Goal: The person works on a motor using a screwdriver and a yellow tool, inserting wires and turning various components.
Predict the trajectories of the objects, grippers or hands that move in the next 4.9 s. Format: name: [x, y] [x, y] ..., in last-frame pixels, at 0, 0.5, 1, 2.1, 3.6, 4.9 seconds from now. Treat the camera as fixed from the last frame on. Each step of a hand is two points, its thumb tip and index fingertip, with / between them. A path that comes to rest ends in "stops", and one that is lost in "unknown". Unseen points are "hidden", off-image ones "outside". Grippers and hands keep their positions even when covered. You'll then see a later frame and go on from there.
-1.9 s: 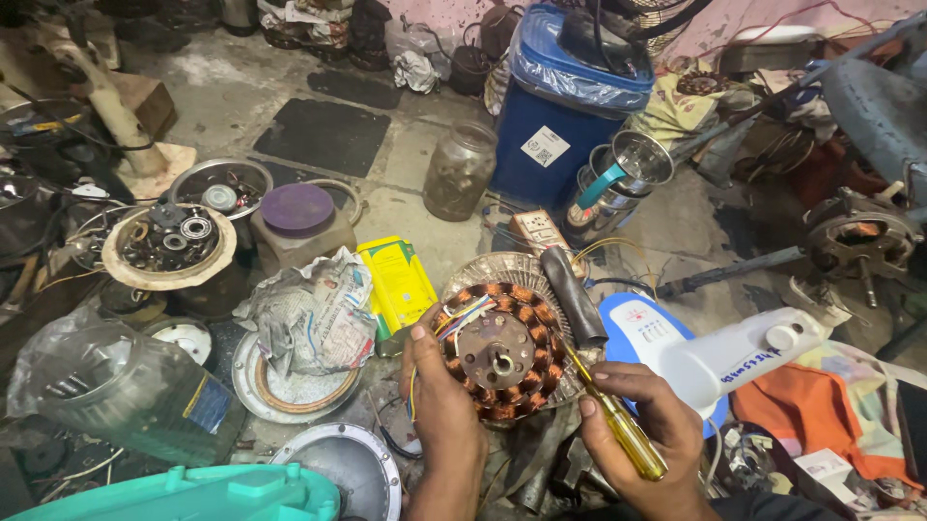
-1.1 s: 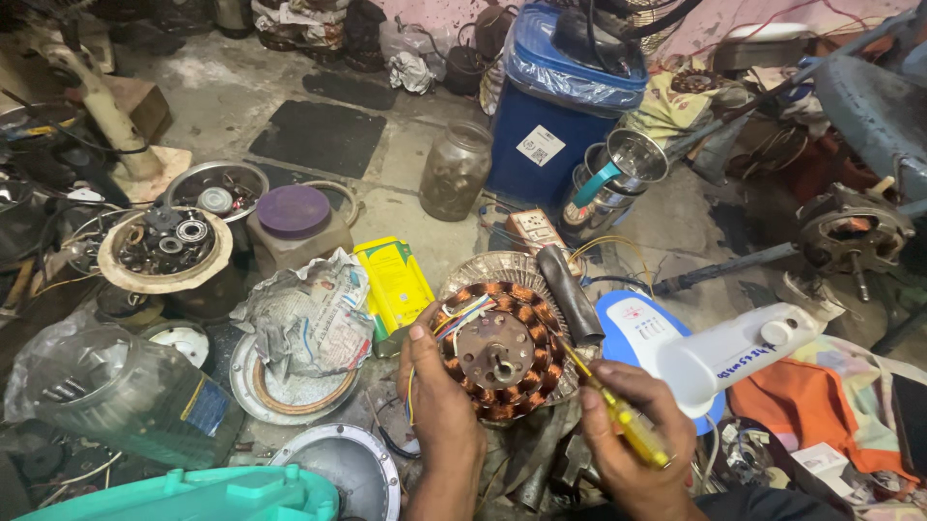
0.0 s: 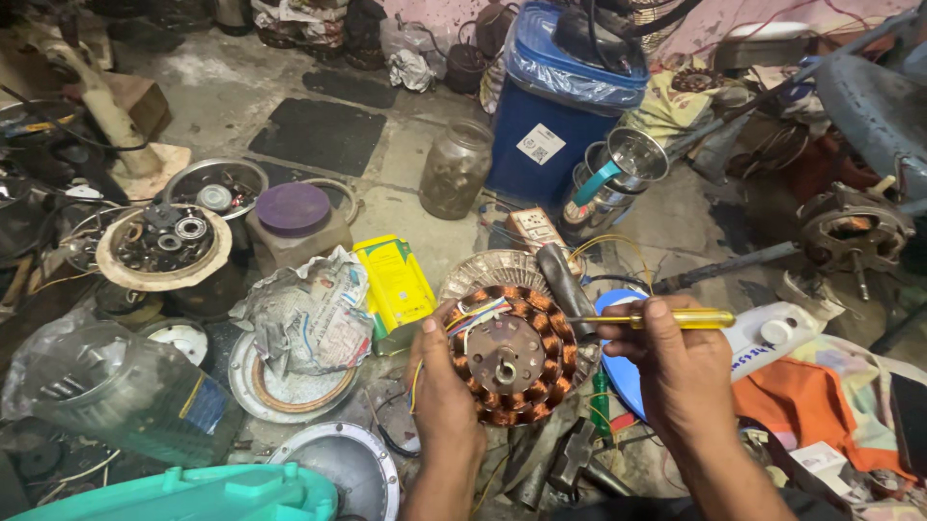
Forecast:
copper-wound fan motor stator with shaft: [508, 356] [516, 366] [517, 360] [521, 361] [525, 371] [516, 371]
yellow-handled screwdriver: [652, 318] [633, 317] [647, 313] [632, 325] [616, 341] [611, 351]
left hand: [424, 324]/[457, 304] [436, 322]/[471, 308] [438, 318]/[473, 304] [443, 315]/[479, 307] [454, 323]/[486, 316] [446, 326]/[470, 306]
right hand: [662, 304]/[642, 306] [643, 299]/[624, 311] [646, 303]/[629, 310] [646, 308]/[627, 318] [629, 314]/[613, 328] [610, 353]/[606, 348]

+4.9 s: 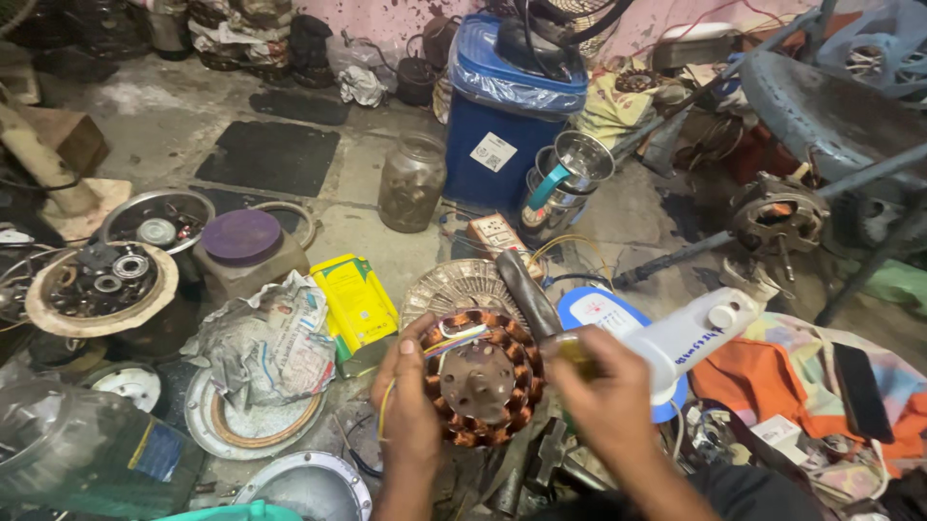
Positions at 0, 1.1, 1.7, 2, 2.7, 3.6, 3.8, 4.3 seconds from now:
copper-wound fan motor stator with shaft: [479, 378] [482, 418] [480, 414] [488, 430] [496, 438] [491, 458] [493, 460] [490, 439]
yellow-handled screwdriver: [568, 349] [639, 391] [594, 407] [632, 431] [673, 468] [695, 427] [678, 442] [608, 452]
left hand: [406, 341]/[430, 317] [418, 345]/[456, 330] [418, 345]/[456, 332] [425, 351]/[465, 340] [434, 356]/[474, 349] [426, 378]/[462, 368] [430, 379]/[465, 370] [438, 370]/[466, 363]
right hand: [567, 351]/[563, 347] [608, 382]/[599, 373] [570, 411]/[571, 396] [606, 426]/[604, 409] [636, 463]/[640, 441] [690, 431]/[689, 396] [659, 444]/[665, 403] [585, 452]/[590, 426]

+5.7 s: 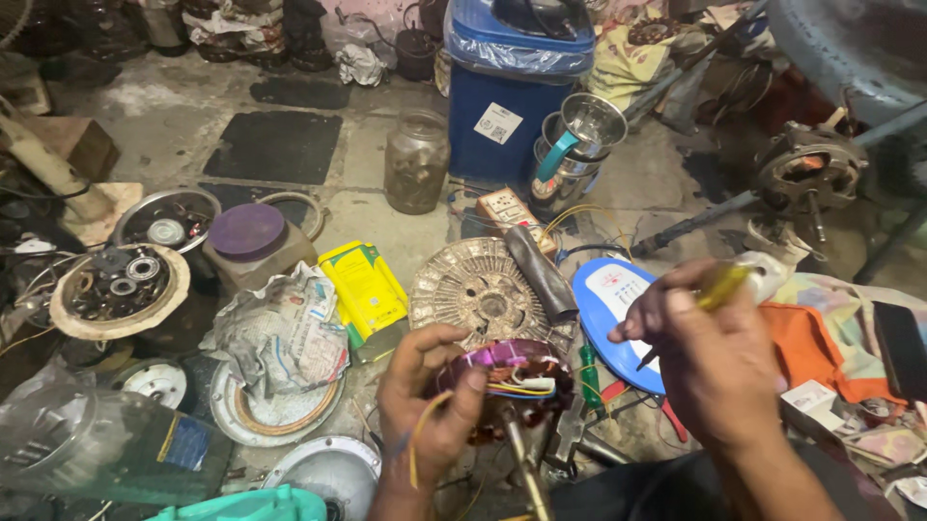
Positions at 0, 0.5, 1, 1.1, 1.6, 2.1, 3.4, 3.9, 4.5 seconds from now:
copper-wound fan motor stator with shaft: [504, 385] [523, 385] [506, 377] [504, 376] [485, 382] [505, 378] [485, 355] stops
yellow-handled screwdriver: [692, 316] [576, 341] [565, 360] [565, 359] [564, 352] hidden [642, 329] [587, 366] [601, 378]
left hand: [482, 374]/[464, 340] [505, 409]/[488, 378] [456, 360]/[465, 343] [453, 356]/[465, 342] [403, 337]/[440, 326] [444, 332]/[472, 325] [424, 329]/[462, 331] [420, 332]/[462, 332] [422, 337]/[449, 323]
right hand: [668, 306]/[660, 286] [575, 348]/[538, 331] [558, 360]/[540, 370] [556, 360]/[541, 373] [549, 357]/[529, 365] [545, 353]/[539, 376] [641, 312]/[618, 317] [557, 374]/[561, 359] [574, 390]/[577, 377]

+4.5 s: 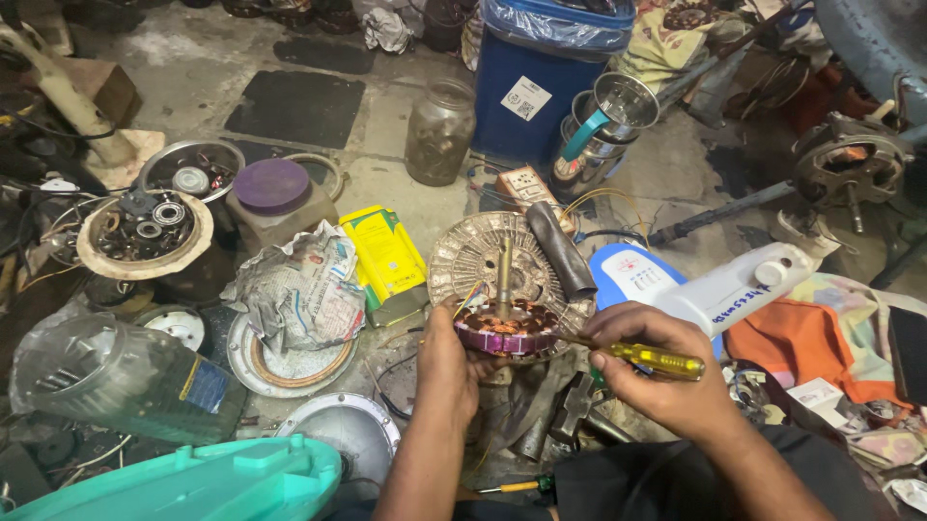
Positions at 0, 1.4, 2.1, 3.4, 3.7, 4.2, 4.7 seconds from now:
copper-wound fan motor stator with shaft: [505, 327] [505, 327] [497, 321] [493, 312] [503, 317] [502, 318] [500, 306]
yellow-handled screwdriver: [627, 352] [589, 368] [589, 359] [638, 339] [632, 335] [620, 322] [568, 313]
left hand: [445, 305]/[471, 294] [452, 307]/[452, 292] [459, 305]/[444, 291] [433, 301]/[447, 287] [445, 301]/[473, 294] [450, 304]/[471, 303] [450, 286]/[443, 302]
right hand: [599, 361]/[603, 349] [561, 370]/[559, 355] [556, 358]/[560, 340] [608, 339]/[620, 323] [606, 341]/[616, 323] [600, 321]/[596, 312] [546, 322]/[541, 298]

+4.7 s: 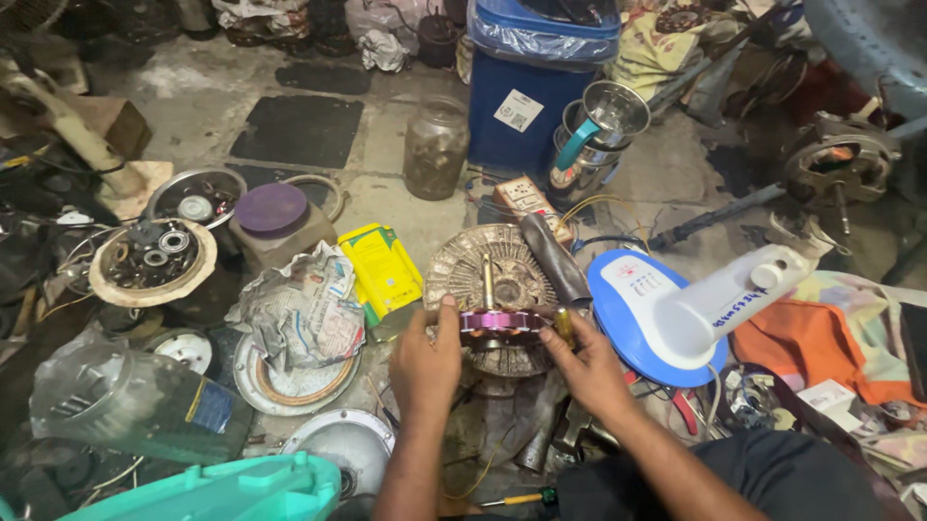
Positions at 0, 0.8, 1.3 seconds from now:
copper-wound fan motor stator with shaft: [495, 321] [515, 317] [508, 307]
yellow-handled screwdriver: [563, 327] [653, 314] [598, 303]
left hand: [444, 303]/[440, 318] [476, 294]/[476, 313] [474, 285]/[474, 300]
right hand: [542, 336]/[537, 312] [631, 309]/[618, 300] [562, 306]/[574, 287]

